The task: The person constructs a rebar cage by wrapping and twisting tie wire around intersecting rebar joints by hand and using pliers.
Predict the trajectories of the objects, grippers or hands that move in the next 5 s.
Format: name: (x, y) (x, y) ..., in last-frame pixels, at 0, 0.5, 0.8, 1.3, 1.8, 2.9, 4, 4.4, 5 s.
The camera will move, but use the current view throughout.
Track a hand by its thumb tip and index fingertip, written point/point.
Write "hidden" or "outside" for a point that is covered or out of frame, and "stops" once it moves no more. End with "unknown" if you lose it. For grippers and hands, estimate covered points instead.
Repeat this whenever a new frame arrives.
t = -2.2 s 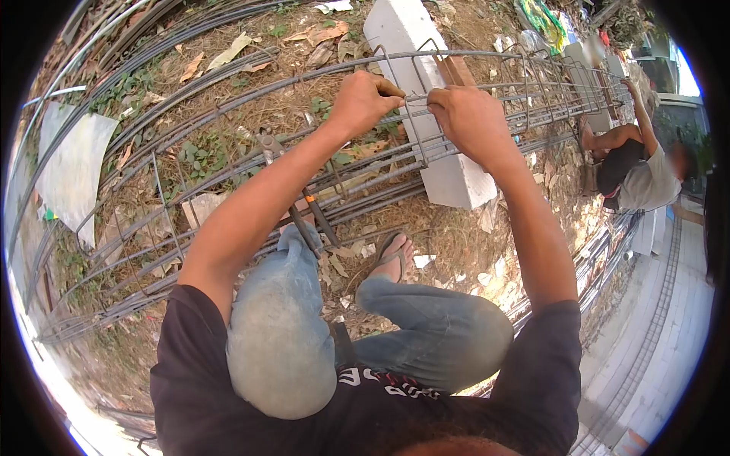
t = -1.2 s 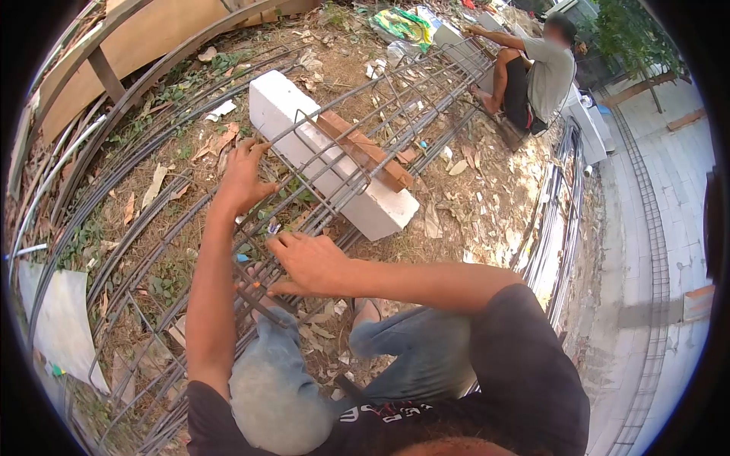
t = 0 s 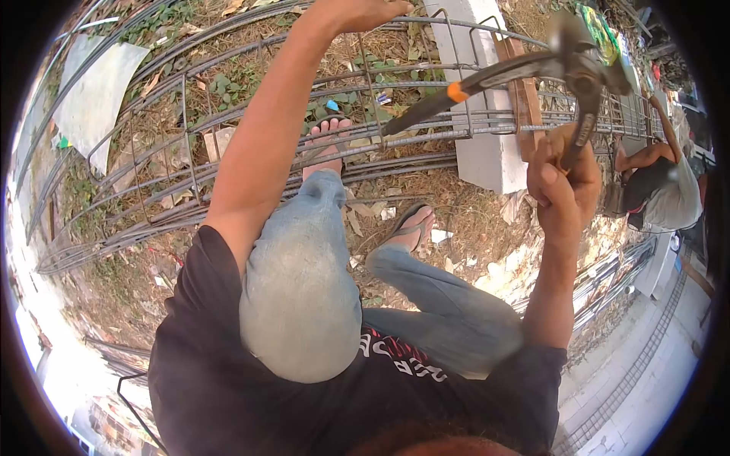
black pliers with orange bands: (550, 78) (701, 182) (562, 73) (509, 56) (497, 73) (499, 79) (528, 53) (540, 53) (535, 50)
left hand: outside (428, 30)/(457, 19) (425, 33)/(457, 18) (422, 37)/(457, 19) (424, 35)/(457, 19) (422, 35)/(456, 19) (518, 69)/(518, 36) (528, 78)/(527, 45) (528, 74)/(526, 52)

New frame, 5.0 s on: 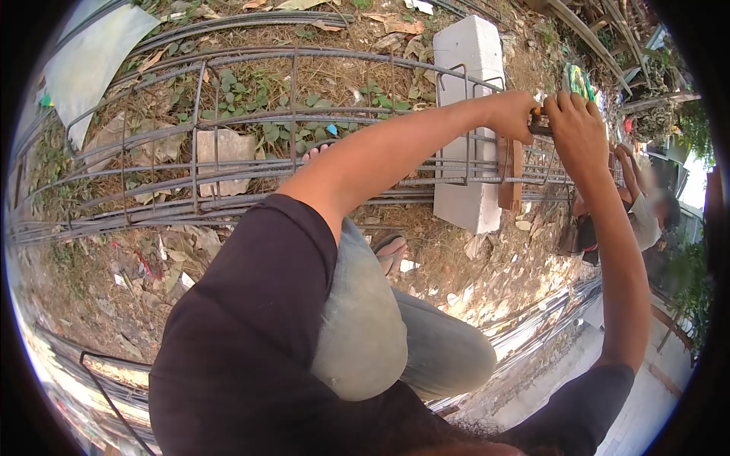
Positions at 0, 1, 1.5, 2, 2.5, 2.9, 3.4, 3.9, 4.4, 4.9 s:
black pliers with orange bands: (537, 121) (590, 219) (607, 365) (576, 295) (611, 195) hidden hidden hidden hidden hidden
thin tie wire: hidden hidden (593, 424) outside hidden hidden outside outside outside hidden
left hand: (525, 139)/(527, 119) (592, 248)/(640, 189) (589, 433)/(601, 405) (571, 26)/(527, 15) outside unknown
right hand: (560, 125)/(555, 111) (575, 226)/(569, 227) (599, 398)/(613, 329) (579, 332)/(584, 315) (617, 232)/(612, 224) unknown

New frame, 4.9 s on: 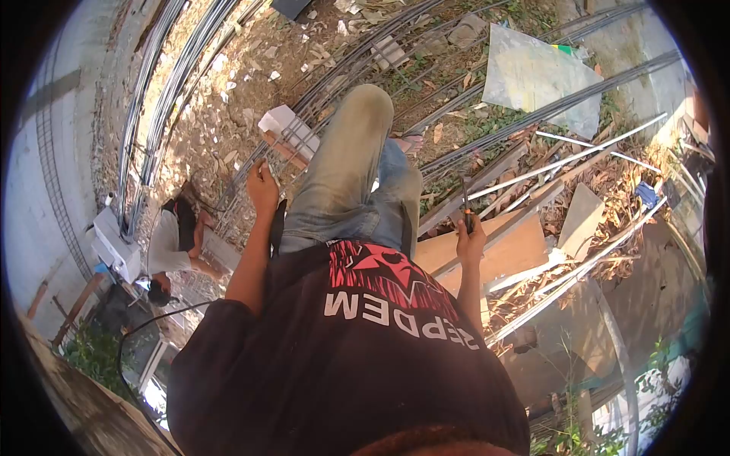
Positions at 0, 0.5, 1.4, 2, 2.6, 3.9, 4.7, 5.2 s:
black pliers with orange bands: (467, 205) (471, 202) (450, 204) (424, 200) (432, 149) hidden hidden hidden
thin tie wire: (261, 164) (316, 229) (336, 262) (315, 246) (336, 184) (327, 187) (307, 182) (337, 179)
left hand: (265, 164)/(264, 160) (315, 230)/(316, 227) (333, 263)/(337, 259) (314, 250)/(318, 246) (336, 189)/(339, 188) (276, 182)/(275, 186) (284, 189)/(285, 183) (321, 190)/(324, 192)
right hand: (462, 220)/(464, 222) (471, 217)/(474, 219) (457, 214)/(459, 217) (429, 209)/(433, 203) (429, 157)/(436, 150) (328, 185)/(327, 186) (313, 184)/(306, 180) (364, 174)/(360, 174)

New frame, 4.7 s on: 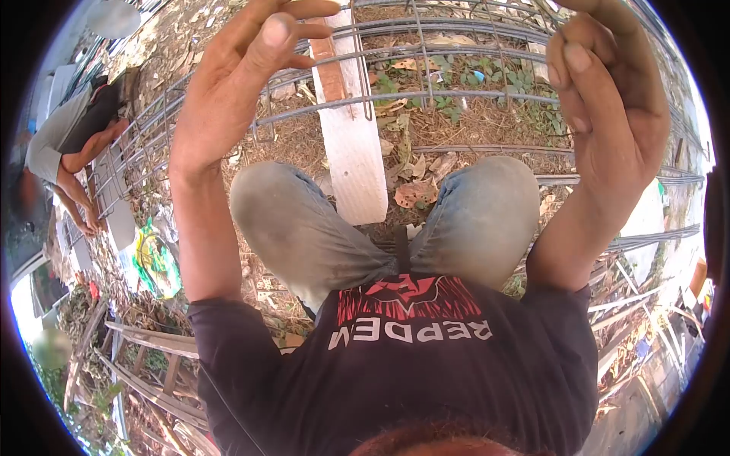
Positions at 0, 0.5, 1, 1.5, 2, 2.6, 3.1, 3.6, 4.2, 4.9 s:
thin tie wire: (547, 17) (548, 147) (504, 142) (513, 176) hidden hidden hidden hidden hidden hidden
left hand: outside (510, 129)/(483, 155) (473, 133)/(461, 131) (433, 116)/(418, 82) (438, 114)/(418, 94) (437, 113)/(415, 110) (436, 114)/(415, 113) (430, 118)/(415, 108) (291, 126)/(299, 113) (242, 109)/(272, 59)
right hand: (584, 52)/(562, 5) (598, 196)/(586, 187) (539, 192)/(526, 162) (514, 177)/(505, 172) (490, 176)/(482, 172) (478, 185)/(468, 178) (492, 166)/(483, 155) (523, 140)/(521, 127) (388, 116)/(390, 100) (319, 34)/(331, 27)

